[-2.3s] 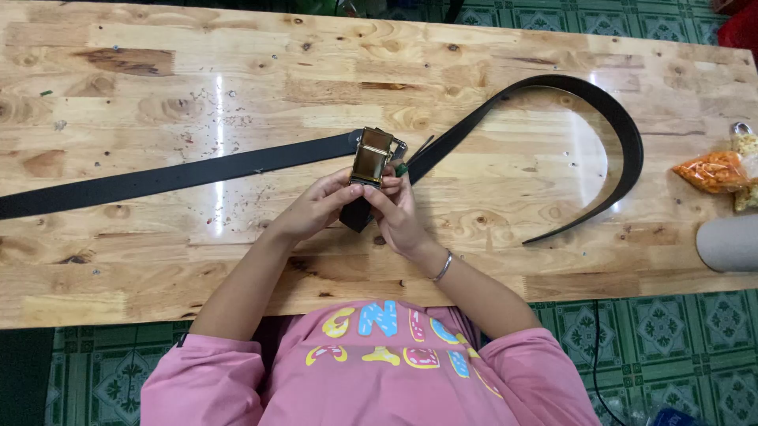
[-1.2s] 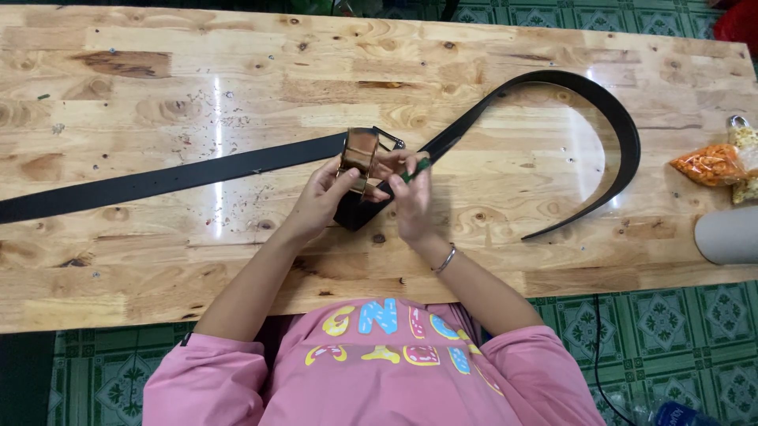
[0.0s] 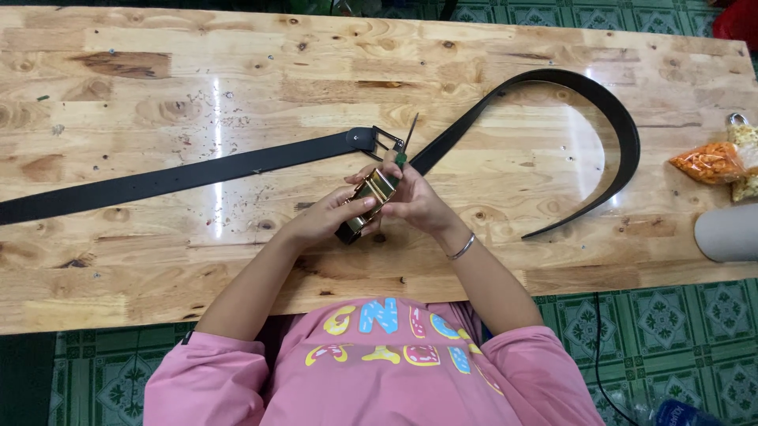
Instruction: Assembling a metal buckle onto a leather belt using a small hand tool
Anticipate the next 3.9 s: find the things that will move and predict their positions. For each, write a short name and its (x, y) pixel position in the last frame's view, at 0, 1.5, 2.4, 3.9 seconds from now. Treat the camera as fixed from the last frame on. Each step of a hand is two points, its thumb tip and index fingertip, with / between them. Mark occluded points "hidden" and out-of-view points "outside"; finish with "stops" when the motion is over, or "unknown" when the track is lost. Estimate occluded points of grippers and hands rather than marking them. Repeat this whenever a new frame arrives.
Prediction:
left hand: (375, 201)/(376, 210) (367, 181)/(375, 207) (369, 184)/(378, 202) (371, 190)/(379, 203)
right hand: (381, 208)/(395, 177) (362, 209)/(383, 178) (373, 201)/(369, 164) (376, 209)/(396, 168)

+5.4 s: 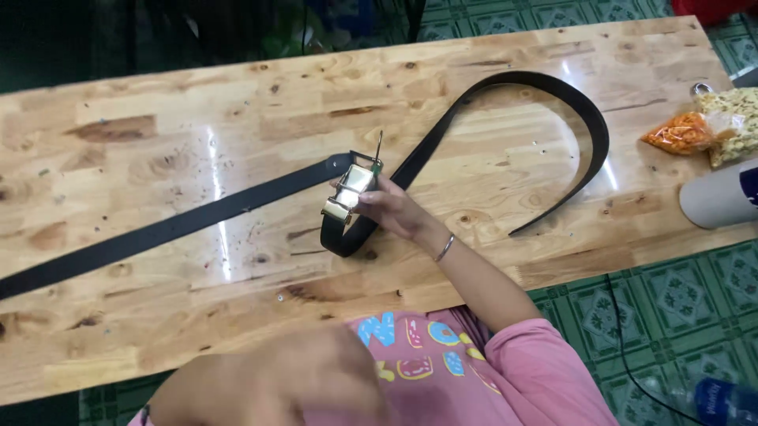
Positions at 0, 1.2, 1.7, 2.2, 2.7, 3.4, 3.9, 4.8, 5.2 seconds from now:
black leather belt with gold buckle: (352, 188) (352, 190) (354, 187) (357, 186) (362, 192) (369, 189) (366, 193) (361, 200) (364, 204)
left hand: outside outside outside (368, 217)/(349, 167) (355, 209)/(358, 181) (364, 222)/(370, 190) (361, 226)/(364, 198) (361, 227)/(362, 204) (367, 227)/(364, 204)
right hand: (361, 198)/(348, 169) (363, 194)/(344, 181) (365, 191)/(351, 176) (362, 181)/(370, 174) (357, 201)/(352, 182) (358, 212)/(357, 180) (360, 211)/(356, 187) (371, 185)/(378, 183) (367, 188)/(380, 181)

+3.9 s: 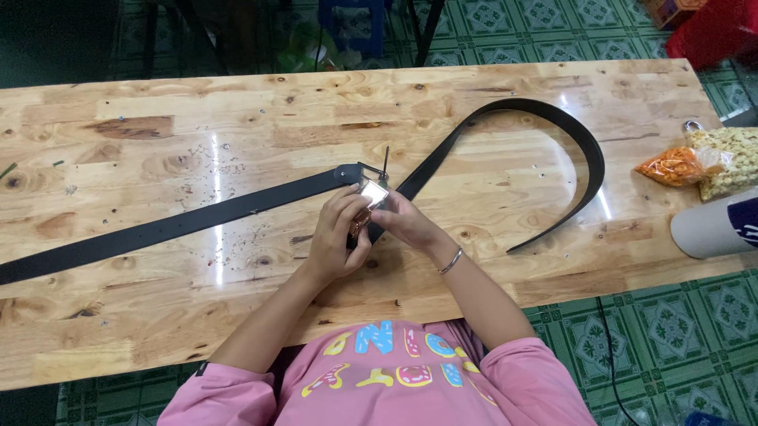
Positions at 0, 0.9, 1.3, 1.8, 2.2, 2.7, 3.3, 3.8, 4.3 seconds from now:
black leather belt with gold buckle: (372, 196) (367, 204) (369, 207) (377, 206) (381, 206) (388, 183) (361, 203) (340, 189) (339, 190)
small green-handled screwdriver: (384, 179) (388, 174) (390, 174) (393, 173) (397, 170) (419, 158) (403, 169) (400, 194) (398, 196)
left hand: (366, 228)/(370, 201) (366, 229)/(367, 207) (372, 230)/(370, 207) (377, 232)/(376, 206) (378, 243)/(370, 208) (295, 183)/(319, 213) (366, 237)/(373, 252) (355, 216)/(365, 227) (353, 218)/(363, 224)
right hand: (365, 214)/(362, 190) (376, 189)/(383, 188) (372, 193)/(386, 187) (376, 192)/(388, 185) (381, 188)/(391, 184) (408, 160)/(406, 165) (406, 166)/(400, 180) (388, 189)/(389, 190) (379, 193)/(384, 191)

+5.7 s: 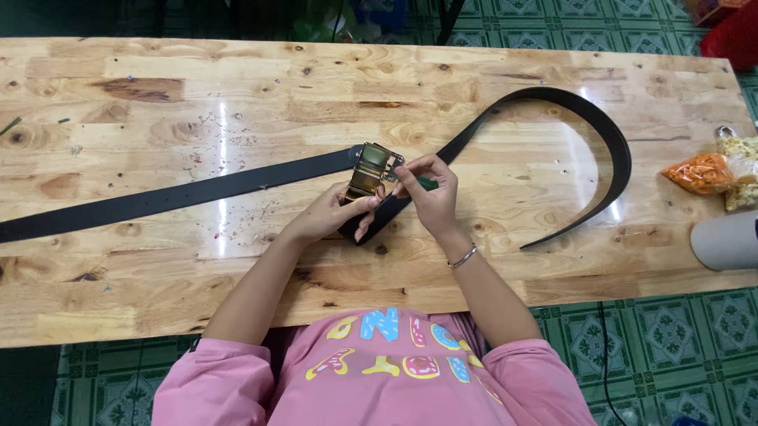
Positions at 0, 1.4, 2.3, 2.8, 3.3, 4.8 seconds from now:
small green-handled screwdriver: (420, 182) (405, 186) (393, 182) stops
left hand: (376, 200)/(384, 201) (329, 166)/(389, 193) (354, 176)/(381, 185) (351, 168)/(374, 178) (347, 169)/(375, 189) (330, 160)/(374, 176)
right hand: (396, 167)/(404, 169) (392, 168)/(397, 177) (397, 178)/(392, 175) (393, 175)/(386, 166) (391, 177)/(387, 165) (387, 181)/(382, 167)

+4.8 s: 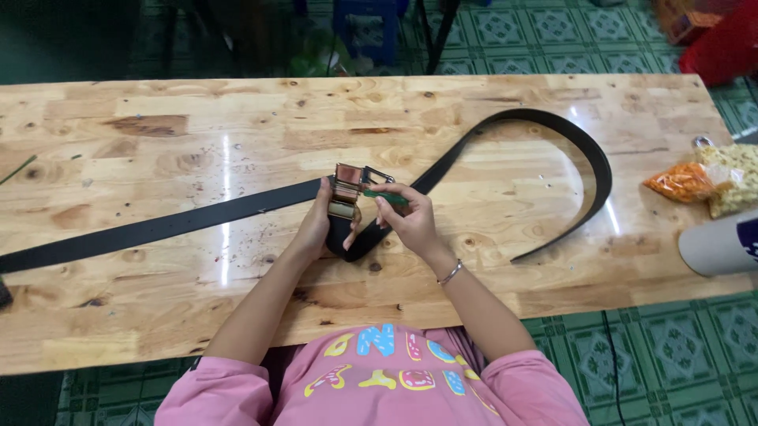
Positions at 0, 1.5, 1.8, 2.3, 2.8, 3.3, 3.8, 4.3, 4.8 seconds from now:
left hand: (322, 183)/(365, 197) (323, 177)/(362, 181) (324, 177)/(363, 191) (326, 178)/(362, 186) (324, 179)/(361, 192) (321, 177)/(356, 193) (320, 178)/(357, 192) (317, 177)/(355, 201) (318, 174)/(351, 208)

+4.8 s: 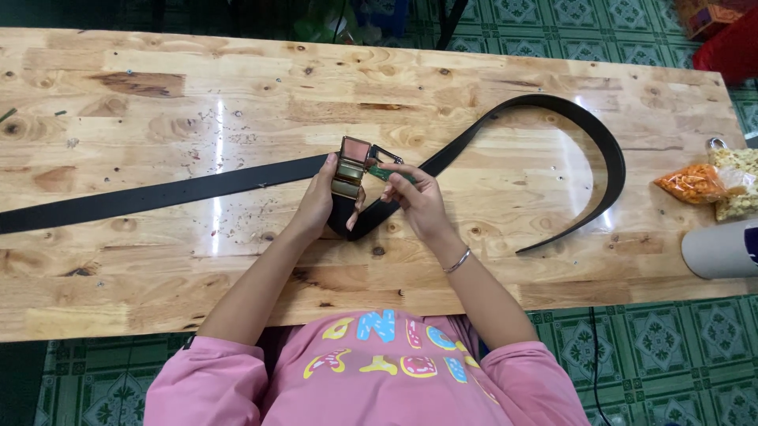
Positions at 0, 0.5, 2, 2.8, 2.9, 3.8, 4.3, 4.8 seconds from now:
black leather belt with gold buckle: (351, 167) (348, 166) (346, 161) (340, 156) (338, 155) (340, 155) (349, 164) (341, 157)
small green-handled screwdriver: (384, 173) (385, 170) (375, 192) (364, 192) (365, 196) (349, 201) (379, 181) (407, 168)
left hand: (329, 151)/(363, 189) (329, 153)/(366, 176) (329, 154)/(362, 171) (315, 144)/(367, 153) (313, 139)/(364, 174) (320, 148)/(364, 152) (333, 152)/(370, 168) (323, 148)/(365, 153)
right hand: (391, 176)/(384, 165) (395, 176)/(383, 159) (370, 204)/(374, 197) (358, 217)/(355, 210) (356, 222)/(356, 218) (355, 224)/(349, 216) (389, 193)/(380, 193) (435, 170)/(421, 164)

